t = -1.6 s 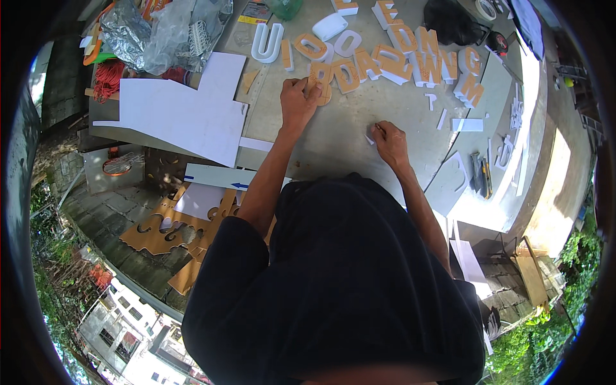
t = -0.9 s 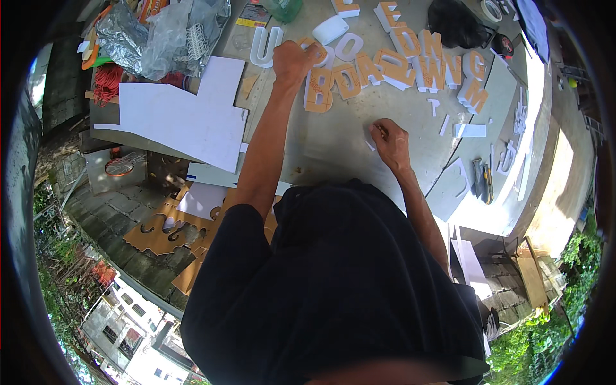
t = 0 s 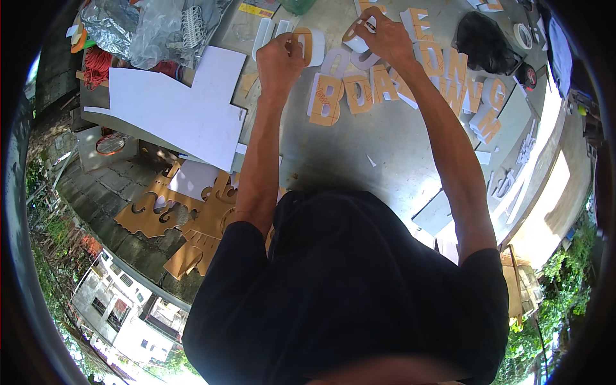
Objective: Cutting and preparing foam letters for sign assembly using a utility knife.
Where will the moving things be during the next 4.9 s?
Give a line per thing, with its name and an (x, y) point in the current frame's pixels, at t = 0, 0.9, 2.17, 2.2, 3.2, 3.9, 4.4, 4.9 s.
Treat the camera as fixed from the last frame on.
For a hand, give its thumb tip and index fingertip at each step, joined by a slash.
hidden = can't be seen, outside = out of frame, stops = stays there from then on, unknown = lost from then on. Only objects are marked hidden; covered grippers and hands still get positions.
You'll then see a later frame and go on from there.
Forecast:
foam letter U with tan face: (264, 38) (264, 38) (280, 70) (294, 79) (400, 141) stops
foam letter I block: (282, 29) hidden (277, 97) (289, 108) (416, 166) (408, 156) (400, 157) (397, 157)
foam letter O with tan face: (306, 46) (333, 53) (339, 56) stops
foam letter O with tan face: (357, 36) (370, 44) (377, 48) stops
left hand: (297, 43)/(294, 40) (326, 50)/(319, 40) (292, 108)/(276, 84) (301, 121)/(288, 96) (389, 162)/(400, 144) (422, 164)/(417, 153) (419, 160)/(411, 155) (417, 158)/(411, 153)
right hand: (355, 28)/(364, 23) (377, 46)/(384, 34) (380, 169)/(378, 164) (379, 172)/(376, 167) (434, 168)/(444, 155) (513, 159)/(511, 150) (514, 151)/(516, 147) (502, 178)/(503, 174)

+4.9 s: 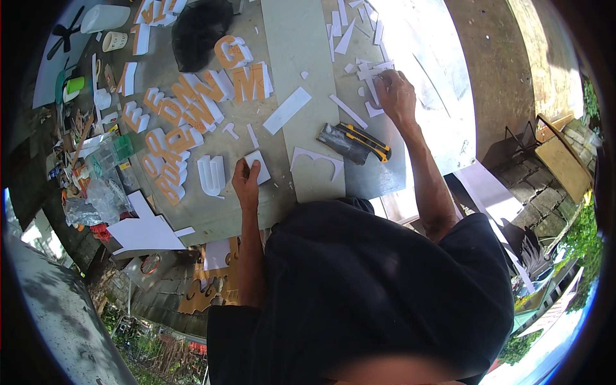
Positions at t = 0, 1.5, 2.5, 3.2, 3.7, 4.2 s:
foam letter I block: (257, 167) (282, 172) (271, 183) (265, 184) (257, 172) (257, 162)
white foam offcut with two curved notches: (318, 158) (318, 158) (318, 158) (323, 152) (342, 71) hidden
left hand: (256, 161)/(254, 159) (279, 158)/(285, 152) (268, 166)/(274, 162) (267, 169)/(270, 160) (263, 166)/(253, 153) (278, 151)/(258, 137)
right hand: (378, 79)/(380, 73) (364, 121)/(364, 110) (329, 156)/(326, 146) (323, 145)/(320, 134) (366, 88)/(367, 81) (332, 165)/(318, 156)

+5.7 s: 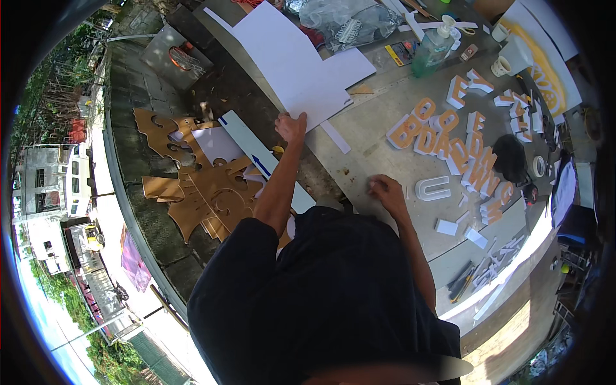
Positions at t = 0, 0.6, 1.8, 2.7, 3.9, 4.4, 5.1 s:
large notched white foam sheet: (292, 69) (300, 64) (305, 90) (411, 263) (433, 252) (417, 246) (469, 265)
white rectangular foam strip: (476, 238) (476, 238) (476, 238) (476, 238) (476, 238) (479, 238) (492, 239)
left hand: (303, 115)/(287, 116) (303, 112)/(289, 115) (298, 137)/(302, 134) (315, 197)/(325, 189) (357, 202)/(347, 217) (360, 220)/(343, 235) (431, 236)/(444, 218)
right hand: (373, 184)/(373, 179) (353, 127)/(360, 117) (360, 120)/(358, 111) (433, 288)/(433, 282) (446, 284)/(451, 281) (476, 253)/(483, 244) (491, 247)/(494, 243)

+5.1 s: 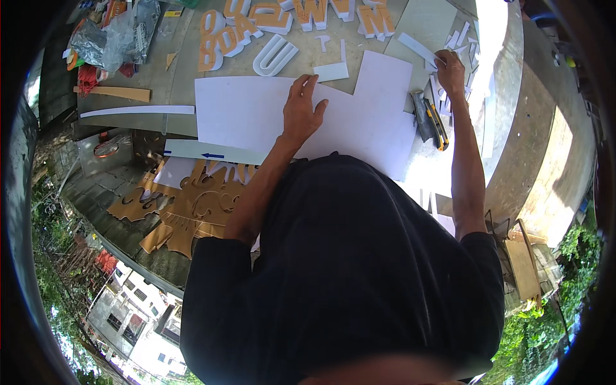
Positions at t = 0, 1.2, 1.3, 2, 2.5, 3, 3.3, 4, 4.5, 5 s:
foam letter U with tan face: (274, 56) (274, 56) (274, 56) (277, 49) (378, 78) (376, 68) (373, 71) (375, 72) stops
foam letter I block: (331, 72) (363, 111) (364, 112) (451, 106) stops
white rectangular foam strip: (419, 49) (441, 61) stops
left hand: (324, 103)/(316, 77) (352, 120)/(354, 102) (355, 118)/(356, 96) (286, 65)/(264, 38) (363, 70)/(374, 73) (362, 68)/(358, 64) (363, 78)/(358, 71) (370, 78)/(363, 69) (368, 82)/(360, 72) (367, 84)/(359, 71)
right hand: (435, 58)/(434, 52) (369, 116)/(366, 106) (376, 114)/(372, 102) (461, 99)/(474, 99) (383, 84)/(384, 77) (386, 81)/(388, 74) (385, 84)/(386, 77) (388, 82)/(387, 78) (387, 86)/(386, 81) (387, 88)/(386, 83)

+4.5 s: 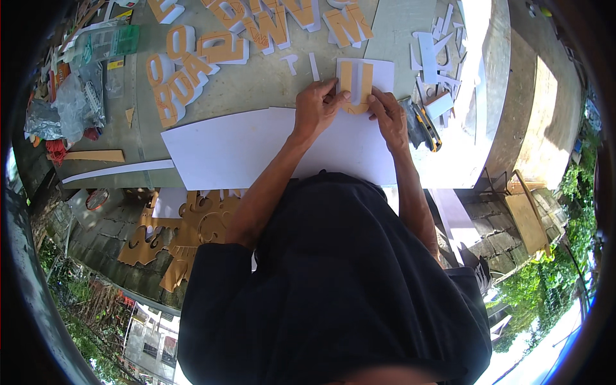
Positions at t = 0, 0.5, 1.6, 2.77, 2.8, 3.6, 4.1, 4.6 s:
foam letter U with tan face: (355, 87) (356, 87) (376, 92) (374, 91) (375, 92) (376, 88) stops
large notched white foam sheet: (287, 144) (287, 144) (296, 143) stops
short orange pencil: hidden hidden hidden hidden hidden hidden (453, 108) (464, 99)
left hand: (350, 96)/(339, 83) (349, 98)/(337, 83) (367, 102)/(355, 92) (364, 98)/(354, 87) (363, 98)/(354, 87) (361, 110)/(383, 98) (363, 109)/(384, 100) (368, 114)/(384, 102)
right hand: (371, 97)/(369, 88) (372, 99)/(369, 91) (398, 147)/(401, 139) (385, 101)/(385, 94) (385, 101)/(385, 93) (385, 97)/(382, 93) (453, 112)/(453, 103) (466, 111)/(466, 102)

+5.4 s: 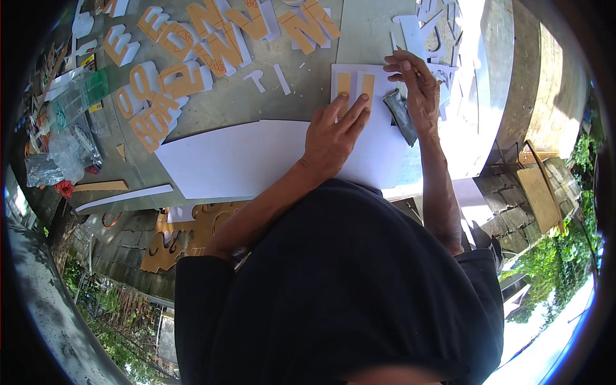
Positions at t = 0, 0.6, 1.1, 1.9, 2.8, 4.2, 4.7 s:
short orange pencil: (402, 55) (387, 91) (387, 89) (389, 91) (388, 96) (370, 63) (352, 63)
left hand: (356, 128)/(367, 109) (351, 121)/(334, 77) (352, 120)/(334, 77) (348, 119)/(330, 75) (359, 136)/(374, 113) (360, 141)/(372, 115) unknown
right hand: (406, 61)/(393, 56) (376, 88)/(377, 89) (373, 86)/(374, 88) (374, 87)/(377, 94) (372, 89)/(372, 88) (377, 55)/(374, 61) (363, 54)/(359, 55)

